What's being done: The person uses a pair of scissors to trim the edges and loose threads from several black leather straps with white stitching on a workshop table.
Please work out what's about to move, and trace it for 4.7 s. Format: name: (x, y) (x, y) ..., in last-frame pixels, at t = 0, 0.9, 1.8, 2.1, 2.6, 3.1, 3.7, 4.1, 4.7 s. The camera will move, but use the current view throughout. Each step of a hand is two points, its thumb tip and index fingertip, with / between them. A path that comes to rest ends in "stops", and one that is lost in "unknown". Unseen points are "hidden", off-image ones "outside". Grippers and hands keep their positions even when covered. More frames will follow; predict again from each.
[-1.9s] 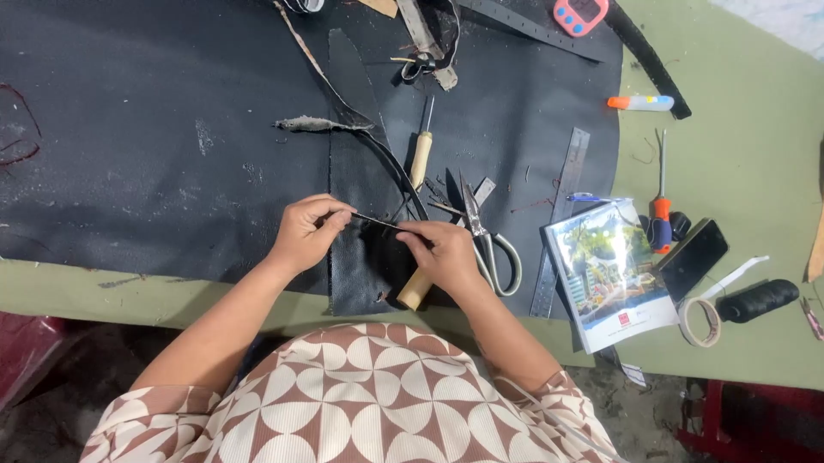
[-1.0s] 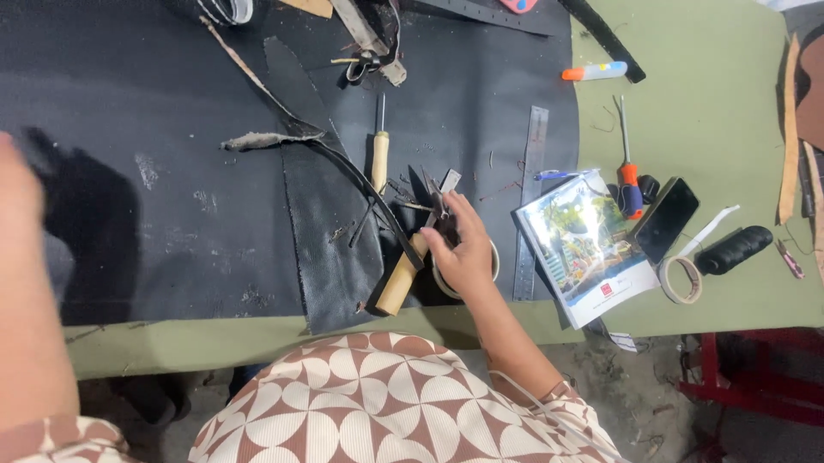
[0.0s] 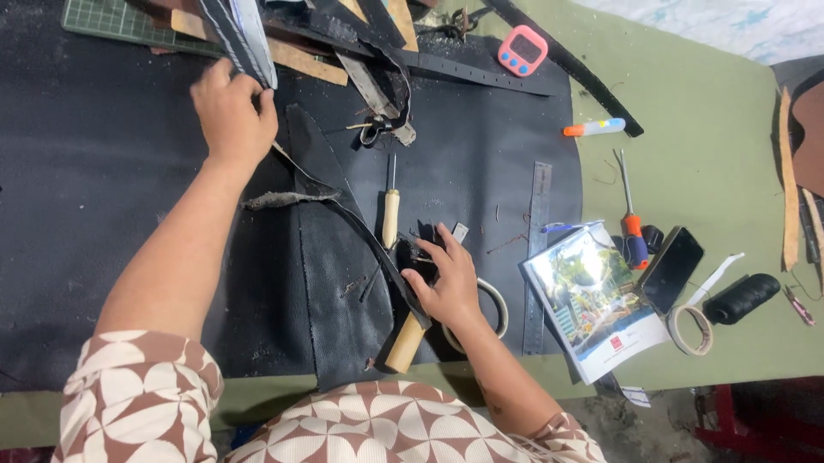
large metal scissors: (461, 296) (461, 296) (461, 296) (461, 296) (461, 296) (455, 279) (481, 229) stops
black leather strap with white stitching: (247, 45) (343, 182) (495, 249) (443, 230) (323, 220) (294, 222) (262, 192) (254, 195) (243, 197)
left hand: (268, 91)/(257, 97) (372, 239)/(374, 236) (400, 292)/(399, 232) (424, 252)/(427, 249) (280, 238)/(279, 218) (254, 247)/(252, 228) (250, 233)/(236, 220) (248, 233)/(235, 221) (285, 237)/(286, 235)
right hand: (406, 271)/(419, 241) (365, 220)/(362, 214) (550, 194)/(513, 179) (461, 192)/(419, 185) (605, 195)/(581, 171) (455, 286)/(460, 263) (400, 284)/(409, 260) (415, 269)/(418, 262) (430, 231)/(441, 215)

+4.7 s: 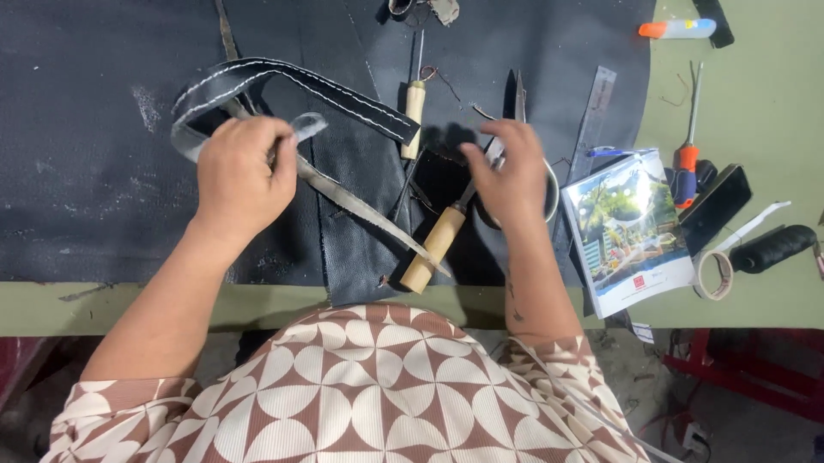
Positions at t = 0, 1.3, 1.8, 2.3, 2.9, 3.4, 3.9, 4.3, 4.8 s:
large metal scissors: (519, 144) (408, 233) (416, 218) (400, 241) (389, 244) stops
black leather strap with white stitching: (238, 75) (322, 130) (278, 102) (290, 121) (262, 105) (253, 106) (259, 104) (263, 104) (268, 105)
left hand: (292, 136)/(292, 134) (313, 100)/(318, 100) (374, 158)/(371, 140) (314, 134)/(312, 143) (325, 145)/(332, 149) (339, 181)/(339, 191) (348, 174)/(343, 188) (357, 181)/(354, 204) (360, 185)/(354, 205)
right hand: (465, 146)/(481, 126) (407, 285)/(392, 248) (395, 270)/(389, 226) (384, 300)/(383, 244) (416, 322)/(366, 246) (430, 304)/(375, 270) (437, 307)/(376, 272) (409, 271)/(361, 253) (435, 308)/(367, 272)

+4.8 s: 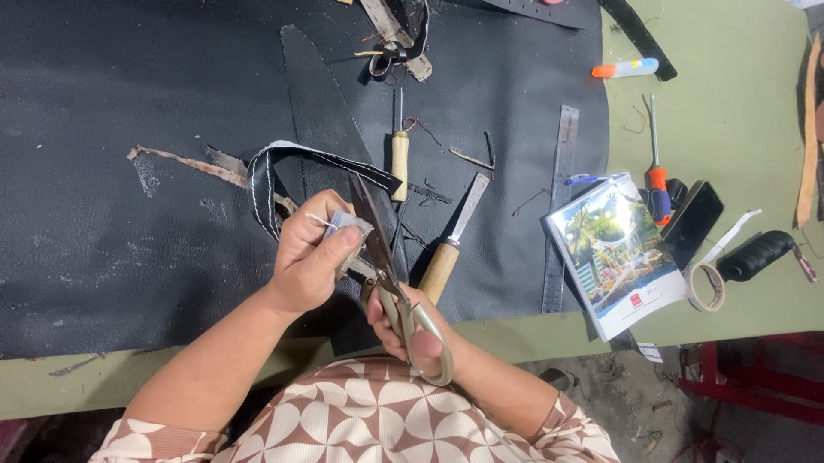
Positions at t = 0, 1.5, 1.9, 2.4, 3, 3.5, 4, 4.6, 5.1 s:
large metal scissors: (389, 280) (500, 244) (505, 244) (483, 247) (462, 254) (462, 253) (481, 253) (437, 266) (444, 262)
black leather strap with white stitching: (268, 159) (280, 214) (280, 214) (273, 190) (268, 195) (250, 184) (296, 190) (381, 204) (292, 184)
left hand: (356, 226)/(352, 246) (679, 435)/(644, 453) (455, 232)/(447, 227) (389, 208)/(379, 178) (399, 228)/(392, 183) (374, 208)/(385, 173) (406, 171)/(413, 165) (401, 179)/(411, 180) (425, 200)/(431, 208)
right hand: (439, 343)/(367, 315) (528, 282)/(456, 254) (517, 273)/(463, 255) (460, 268)/(449, 252) (442, 276)/(435, 249) (441, 287)/(438, 249) (460, 309)/(450, 245) (417, 336)/(408, 250) (455, 353)/(408, 254)

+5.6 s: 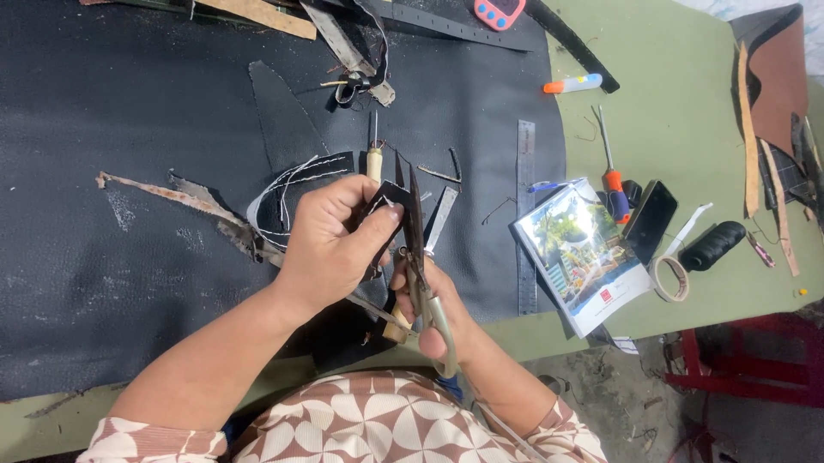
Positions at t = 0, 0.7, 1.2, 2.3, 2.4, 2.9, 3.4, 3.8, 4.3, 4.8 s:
large metal scissors: (418, 270) (419, 277) (427, 279) (427, 281) (427, 282) (421, 283) (471, 247) (512, 253) (542, 253) (487, 247)
black leather strap with white stitching: (273, 203) (316, 225) (305, 207) (327, 221) (328, 221) (324, 277) (310, 228) (394, 282) (302, 200) (290, 179)
left hand: (396, 209)/(397, 226) (400, 213)/(396, 229) (403, 229)/(403, 246) (397, 238)/(403, 258) (404, 238)/(406, 259) (382, 251)/(391, 263) (420, 274)/(416, 280) (405, 303)/(406, 300) (200, 187)/(212, 140) (414, 318)/(418, 291)
right hand: (446, 358)/(392, 286) (452, 358)/(402, 305) (458, 372)/(390, 272) (459, 362)/(393, 280) (463, 342)/(388, 283) (445, 335)/(407, 314) (421, 263)/(428, 246) (460, 258)/(463, 255) (492, 259)/(493, 258) (441, 256)/(447, 254)

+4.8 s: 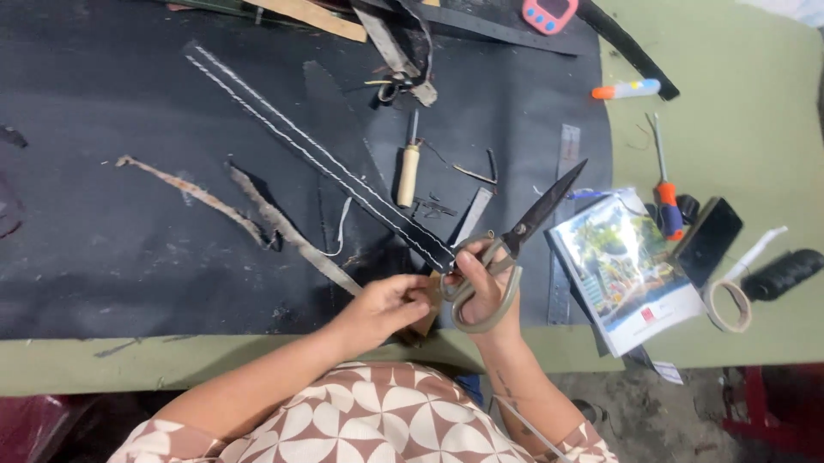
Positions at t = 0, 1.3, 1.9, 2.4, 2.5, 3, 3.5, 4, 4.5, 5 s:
large metal scissors: (510, 244) (450, 264) (422, 274) (437, 264) (440, 260) (431, 256) (430, 264) (434, 262) (438, 263) (446, 270)
black leather strap with white stitching: (322, 161) (294, 125) (295, 135) (306, 143) (301, 140) (300, 142) (305, 138) (307, 141) (305, 141) (312, 143)
left hand: (432, 308)/(439, 283) (391, 168)/(399, 165) (398, 182)/(397, 185) (426, 203)/(428, 205) (403, 180)/(421, 213) (429, 191)/(423, 193) (425, 186)/(421, 187) (426, 190)/(424, 192) (425, 195)/(419, 197) (433, 218)/(431, 218)
right hand: (462, 249)/(470, 249) (424, 316)/(424, 246) (421, 338)/(390, 266) (453, 355)/(405, 272) (447, 330)/(409, 272) (390, 333)/(396, 249) (420, 360)/(406, 224) (446, 358)/(401, 256) (448, 350)/(417, 286) (474, 358)/(416, 280)

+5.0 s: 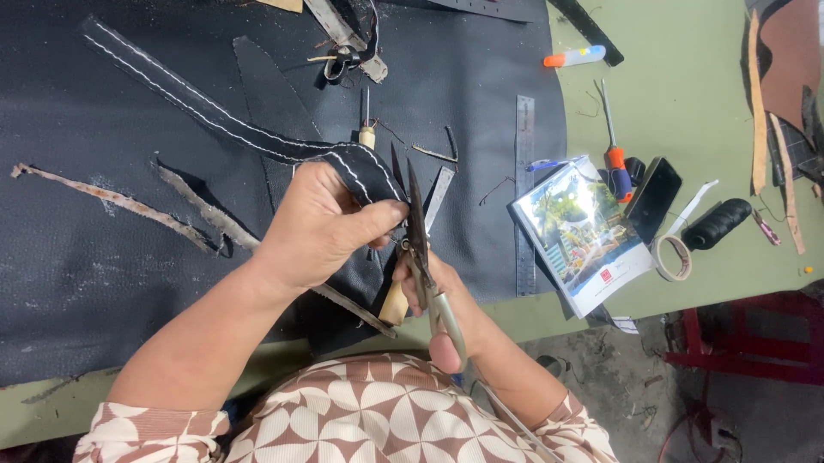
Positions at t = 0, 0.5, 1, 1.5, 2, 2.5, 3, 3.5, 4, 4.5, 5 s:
large metal scissors: (422, 264) (435, 262) (427, 263) (505, 228) (518, 241) (550, 254) (482, 268) (429, 270) (443, 263) (426, 257) (424, 261)
black leather strap with white stitching: (257, 139) (269, 145) (275, 156) (279, 156) (359, 149) (246, 137) (224, 187) (317, 244) (357, 247) (364, 231) (364, 223)
left hand: (404, 211)/(403, 213) (412, 225)/(411, 226) (409, 215)/(410, 214) (424, 221)/(424, 194) (384, 150)/(418, 135) (26, 23)/outside (152, 39)/(186, 55) (336, 143)/(347, 161) (377, 173)/(376, 187) (380, 179)/(379, 196) (389, 184)/(387, 204)
right hand: (462, 354)/(390, 275) (428, 308)/(407, 270) (422, 314)/(396, 268) (480, 280)/(445, 218) (458, 256)/(464, 243) (501, 268)/(507, 256) (452, 289)/(467, 250) (408, 300)/(419, 258) (437, 332)/(412, 244) (405, 323)/(396, 242) (427, 342)/(392, 242)

